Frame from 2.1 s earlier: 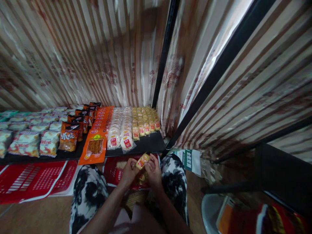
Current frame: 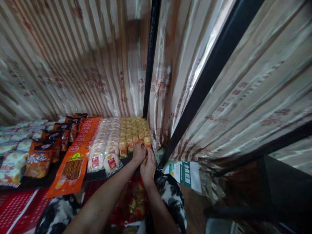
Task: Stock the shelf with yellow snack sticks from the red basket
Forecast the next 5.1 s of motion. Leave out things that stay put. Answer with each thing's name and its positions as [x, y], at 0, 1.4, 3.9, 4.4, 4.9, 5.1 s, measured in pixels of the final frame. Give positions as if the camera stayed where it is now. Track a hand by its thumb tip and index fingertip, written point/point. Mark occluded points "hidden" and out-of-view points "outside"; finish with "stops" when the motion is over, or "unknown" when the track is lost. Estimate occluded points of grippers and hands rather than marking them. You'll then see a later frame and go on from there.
yellow snack stick packet: hidden hidden [121, 198] [124, 193] [125, 193] [126, 194]
left hand: [144, 148]/[147, 147] [140, 154]/[144, 153] [118, 200]/[122, 196] [122, 191]/[124, 190] [121, 190]/[124, 186] [121, 189]/[123, 186]
right hand: [147, 159]/[147, 148] [145, 157]/[144, 148] [125, 205]/[121, 200] [125, 197]/[123, 192] unknown

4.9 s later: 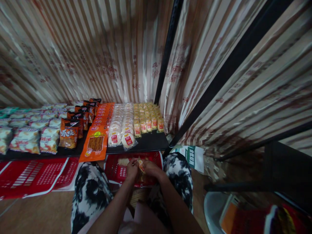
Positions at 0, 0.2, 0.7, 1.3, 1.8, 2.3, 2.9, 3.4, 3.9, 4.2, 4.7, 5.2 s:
yellow snack stick packet: [141, 165] [142, 166] [144, 165] [145, 161] [147, 152] [150, 147] [151, 140] [152, 136] [154, 133] [154, 131] [156, 128] [156, 127]
left hand: [137, 162]/[139, 160] [137, 162]/[139, 160] [139, 158]/[138, 155] [142, 153]/[141, 153] [146, 154]/[145, 152] [148, 151]/[147, 146] [149, 143]/[148, 140] [150, 139]/[150, 137] [151, 137]/[151, 134] [152, 135]/[153, 132] [153, 133]/[153, 130] [153, 133]/[152, 128]

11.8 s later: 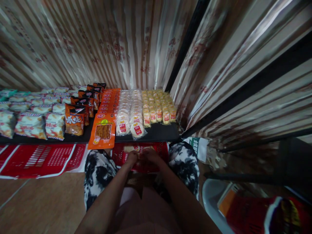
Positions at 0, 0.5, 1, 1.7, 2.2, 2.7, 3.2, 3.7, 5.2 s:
yellow snack stick packet: hidden [141, 153] [150, 155] [155, 142] [159, 130] [160, 123] [160, 119] stops
right hand: [145, 154]/[142, 156] [147, 150]/[145, 148] [153, 148]/[153, 145] [158, 147]/[158, 144] [164, 134]/[163, 130] [166, 130]/[164, 124] [165, 129]/[164, 122] [166, 128]/[163, 121] [164, 131]/[160, 126]

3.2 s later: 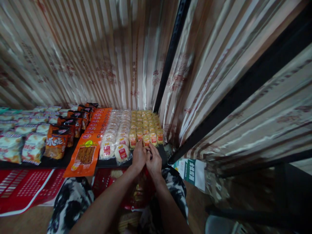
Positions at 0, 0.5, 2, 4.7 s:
left hand: [143, 148]/[142, 139] [144, 149]/[144, 139] [143, 155]/[147, 147] unknown
right hand: [150, 152]/[149, 144] [150, 151]/[148, 143] [148, 155]/[144, 148] unknown

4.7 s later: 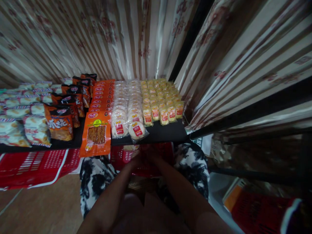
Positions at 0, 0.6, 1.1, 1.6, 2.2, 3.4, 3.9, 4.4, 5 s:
yellow snack stick packet: hidden [139, 151] [143, 153] [144, 158] [148, 159] [151, 151] [154, 148] [157, 147] [160, 141]

